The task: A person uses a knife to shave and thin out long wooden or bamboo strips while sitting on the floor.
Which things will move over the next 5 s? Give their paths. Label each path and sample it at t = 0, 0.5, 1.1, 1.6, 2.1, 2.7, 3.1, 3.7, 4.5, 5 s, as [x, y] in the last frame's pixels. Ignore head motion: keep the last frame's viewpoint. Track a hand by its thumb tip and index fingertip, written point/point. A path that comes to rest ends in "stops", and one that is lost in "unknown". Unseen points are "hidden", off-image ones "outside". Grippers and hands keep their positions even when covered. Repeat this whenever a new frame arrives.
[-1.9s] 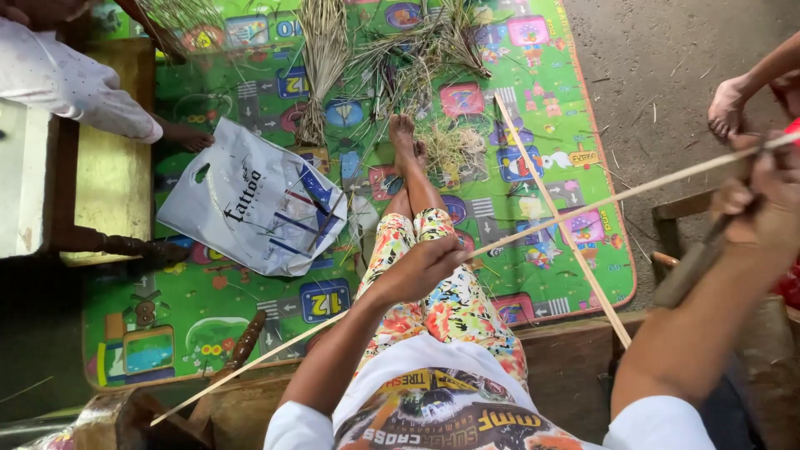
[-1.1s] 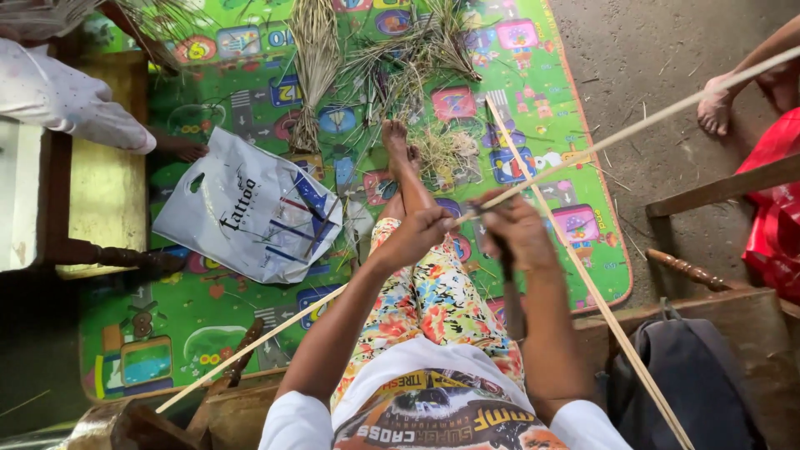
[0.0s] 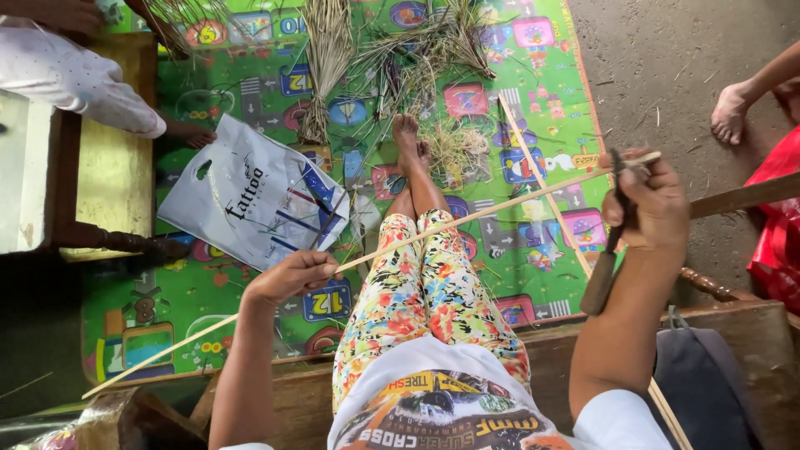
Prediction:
knife with dark blade and wooden handle: [616, 231] [619, 237] [493, 240] [482, 250] [561, 235] [663, 233] [483, 252] [544, 236] [666, 228] [517, 254]
long thin bamboo strip: [381, 251] [349, 253] [436, 200] [438, 205] [401, 228] [306, 240] [383, 242] [385, 251] [258, 269] [452, 213]
left hand: [334, 265]/[341, 280] [310, 261]/[316, 275] [414, 211]/[418, 219] [428, 212]/[427, 222] [377, 233]/[387, 244] [293, 247]/[293, 261] [419, 207]/[419, 164] [424, 238]/[423, 240] [291, 259]/[298, 253] [461, 201]/[464, 202]
right hand: [622, 177]/[629, 164] [654, 174]/[663, 165] [486, 181]/[491, 175] [462, 203]/[461, 186] [551, 177]/[553, 160] [675, 166]/[683, 157] [466, 197]/[472, 191] [543, 174]/[549, 172] [687, 175]/[686, 163] [510, 196]/[511, 182]

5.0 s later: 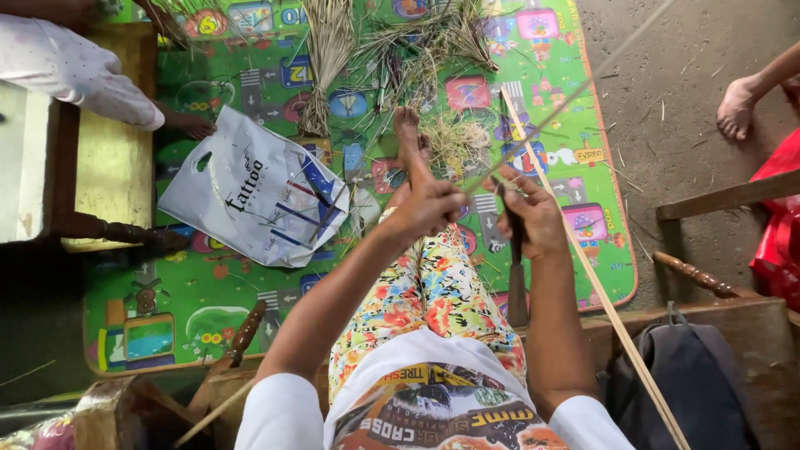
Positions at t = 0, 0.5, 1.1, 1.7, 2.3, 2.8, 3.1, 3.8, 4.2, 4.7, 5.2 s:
knife with dark blade and wooden handle: [515, 250] [520, 276] [524, 280] [548, 247] [582, 212] [644, 181] [666, 178] [515, 231] [508, 241] [555, 217] [632, 179]
long thin bamboo strip: [450, 209] [485, 235] [482, 232] [489, 229] [458, 250] [420, 285] [416, 253] [418, 227] [427, 227] [410, 248] [373, 266]
left hand: [460, 197]/[463, 198] [467, 244]/[467, 248] [458, 249]/[462, 256] [426, 286]/[429, 290] [390, 308]/[391, 318] [364, 324]/[363, 335] [343, 313]/[343, 323] [428, 238]/[429, 233] [423, 235]/[434, 230] [397, 258]/[411, 250] [369, 275]/[385, 261]
right hand: [509, 192]/[510, 178] [496, 235]/[495, 210] [512, 224]/[516, 193] [541, 196]/[544, 171] [583, 147]/[582, 133] [676, 97]/[669, 80] [699, 97]/[704, 83] [492, 167]/[498, 155] [483, 189]/[489, 177] [534, 160]/[542, 151] [635, 105]/[633, 94]

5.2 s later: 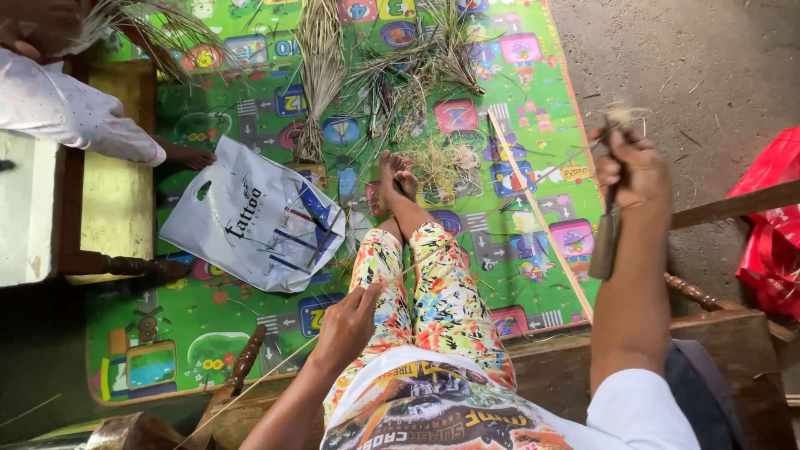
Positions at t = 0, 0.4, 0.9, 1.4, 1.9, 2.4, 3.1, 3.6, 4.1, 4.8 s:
knife with dark blade and wooden handle: [611, 204] [533, 247] [510, 252] [568, 219] [626, 206] [472, 273] [565, 231] [669, 189] [496, 262] [509, 262]
long thin bamboo strip: [369, 292] [399, 254] [413, 255] [391, 285] [361, 282] [425, 238] [410, 279] [372, 280] [407, 223] [459, 214]
left hand: [365, 301]/[380, 287] [398, 259]/[404, 259] [414, 260]/[421, 261] [388, 293]/[394, 288] [367, 284]/[376, 277] [422, 243]/[422, 246] [393, 290]/[404, 291] [358, 293]/[366, 299] [422, 219]/[428, 212] [486, 214]/[491, 209]
right hand: [610, 136]/[608, 125] [519, 185]/[526, 164] [487, 197]/[487, 189] [559, 158]/[556, 151] [633, 141]/[631, 141] [442, 236]/[438, 214] [547, 172]/[548, 157] [677, 124]/[689, 108] [494, 211]/[486, 204] [499, 210]/[503, 188]

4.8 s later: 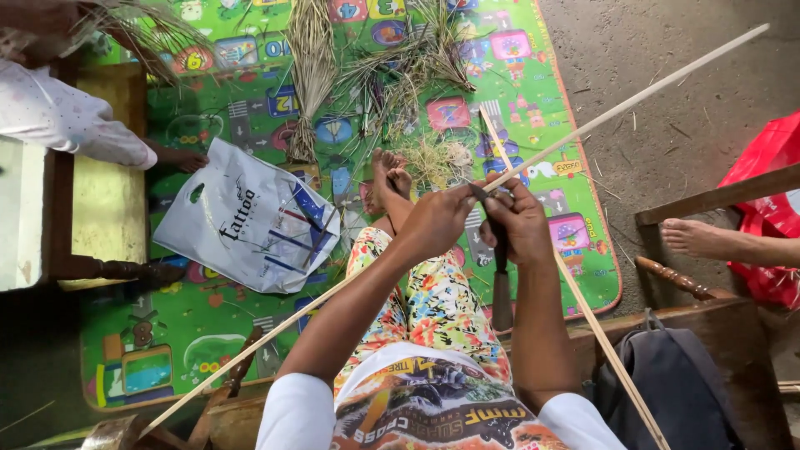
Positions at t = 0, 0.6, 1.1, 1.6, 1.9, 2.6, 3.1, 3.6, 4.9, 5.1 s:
knife with dark blade and wooden handle: [501, 254] [522, 262] [507, 261] [530, 250] [556, 240] [524, 234] [488, 247] [490, 259] [470, 254] [462, 258]
long thin bamboo strip: [450, 207] [463, 212] [442, 229] [363, 262] [319, 275] [315, 262] [366, 245] [384, 240] [360, 242] [393, 222]
left hand: [476, 205]/[482, 201] [497, 215]/[504, 212] [413, 248]/[425, 240] [345, 273]/[362, 268] [306, 281]/[324, 276] [311, 263]/[326, 256] [386, 232]/[395, 235] [395, 235]/[407, 241] [395, 222]/[405, 218] [404, 220]/[416, 218]
right hand: [490, 203]/[494, 180] [511, 215]/[523, 190] [487, 218]/[493, 197] [514, 201]/[519, 181] [548, 187]/[553, 168] [516, 176]/[515, 149] [471, 195]/[473, 178] [466, 212]/[465, 195] [445, 203]/[446, 181] [429, 215]/[424, 193]

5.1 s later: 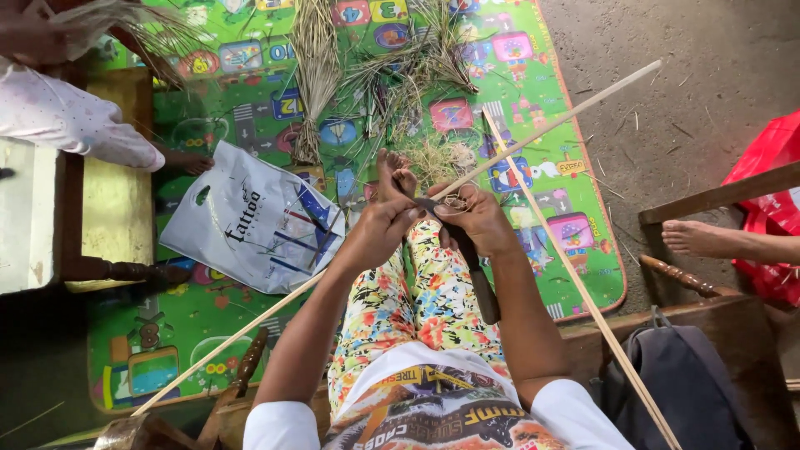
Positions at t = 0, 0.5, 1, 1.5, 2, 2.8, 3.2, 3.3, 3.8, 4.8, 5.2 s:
knife with dark blade and wooden handle: [469, 254] [548, 220] [589, 217] [502, 237] [490, 255] [584, 225] [588, 234] [564, 230] [509, 247] [602, 218] [494, 264]
long thin bamboo strip: [400, 219] [352, 256] [321, 254] [358, 252] [414, 220] [368, 255] [363, 244] [357, 249] [387, 243] [317, 274] [421, 221]
left hand: [411, 217]/[422, 215] [374, 246]/[386, 245] [344, 245]/[353, 243] [392, 225]/[399, 237] [437, 214]/[437, 216] [377, 256]/[378, 261] [359, 246]/[361, 254] [365, 245]/[369, 252] [432, 226]/[432, 222] [370, 256]/[378, 245] [419, 227]/[424, 228]
right hand: [435, 211]/[429, 190] [537, 164]/[537, 144] [595, 148]/[597, 134] [486, 183]/[485, 169] [462, 212]/[465, 191] [593, 164]/[601, 143] [613, 162]/[617, 138] [574, 169]/[577, 138] [492, 191]/[495, 175] [626, 144]/[632, 136] [471, 226]/[475, 178]

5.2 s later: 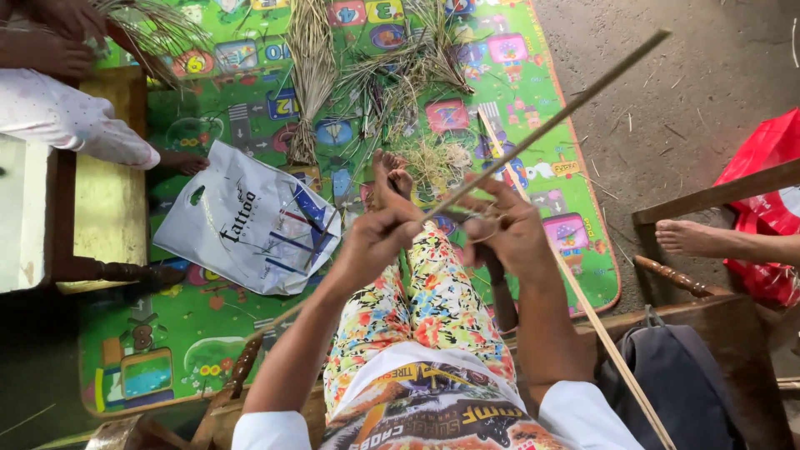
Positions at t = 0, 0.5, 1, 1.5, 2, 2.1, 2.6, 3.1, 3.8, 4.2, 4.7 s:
knife with dark blade and wooden handle: [491, 265] [534, 262] [626, 249] [509, 251] [468, 281] [460, 286] [469, 280] [501, 247] [460, 280] [469, 262] [517, 229]
long thin bamboo strip: [419, 222] [428, 256] [389, 272] [300, 160] [311, 219] [339, 225] [417, 230] [416, 196] [477, 215] [467, 208] [482, 202]
left hand: [417, 228]/[422, 229] [426, 258]/[427, 265] [377, 279]/[375, 291] [303, 152]/[309, 150] [287, 199]/[299, 203] [324, 235]/[337, 236] [361, 277]/[370, 274] [358, 263]/[368, 253] [406, 290]/[411, 282] [377, 311]/[386, 305] [475, 322]/[488, 312]
right hand: [469, 228]/[473, 179] [517, 229]/[520, 204] [673, 192]/[681, 163] [501, 208]/[496, 208] [460, 239]/[455, 241] [450, 243]/[444, 245] [455, 229]/[446, 227] [481, 195]/[481, 198] [449, 235]/[452, 229] [460, 214]/[463, 205] [511, 170]/[516, 163]

